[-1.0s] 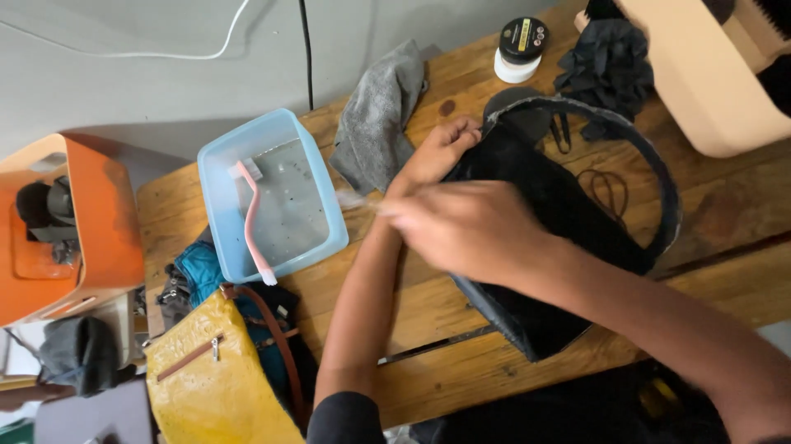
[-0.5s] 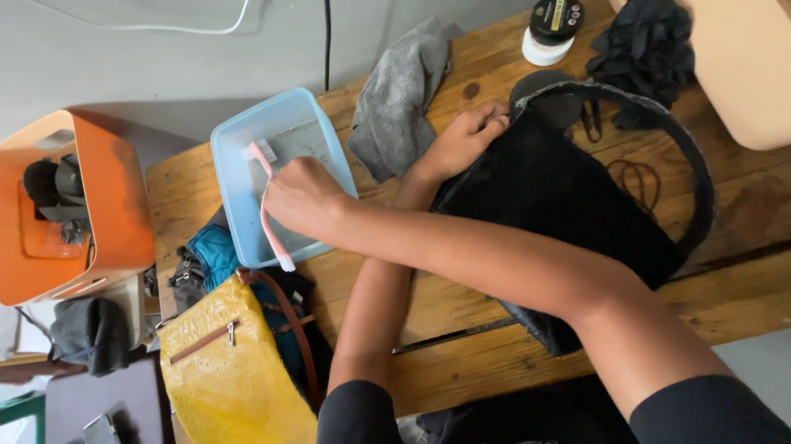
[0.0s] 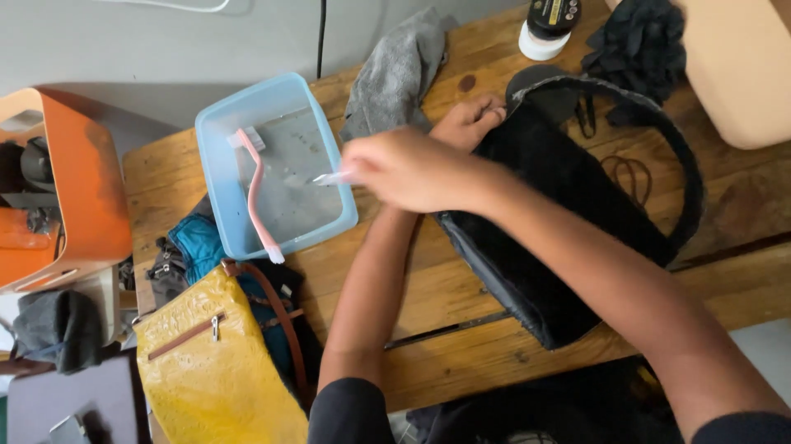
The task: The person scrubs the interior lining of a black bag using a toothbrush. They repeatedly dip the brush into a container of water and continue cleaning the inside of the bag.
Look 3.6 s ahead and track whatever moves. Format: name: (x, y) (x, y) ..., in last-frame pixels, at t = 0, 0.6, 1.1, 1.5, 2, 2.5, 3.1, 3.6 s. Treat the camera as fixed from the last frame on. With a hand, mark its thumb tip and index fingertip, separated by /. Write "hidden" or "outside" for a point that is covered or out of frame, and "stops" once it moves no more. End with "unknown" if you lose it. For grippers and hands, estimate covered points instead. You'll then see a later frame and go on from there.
gray toothbrush with white bristles: (341, 178) (528, 263) (529, 225) (535, 259) (550, 248) (592, 201) (554, 222) (567, 189)
right hand: (355, 165)/(362, 180) (554, 274)/(548, 261) (551, 243)/(546, 240) (568, 267)/(566, 268) (584, 259)/(586, 262) (605, 228)/(613, 232) (582, 240)/(588, 242) (587, 221)/(591, 219)

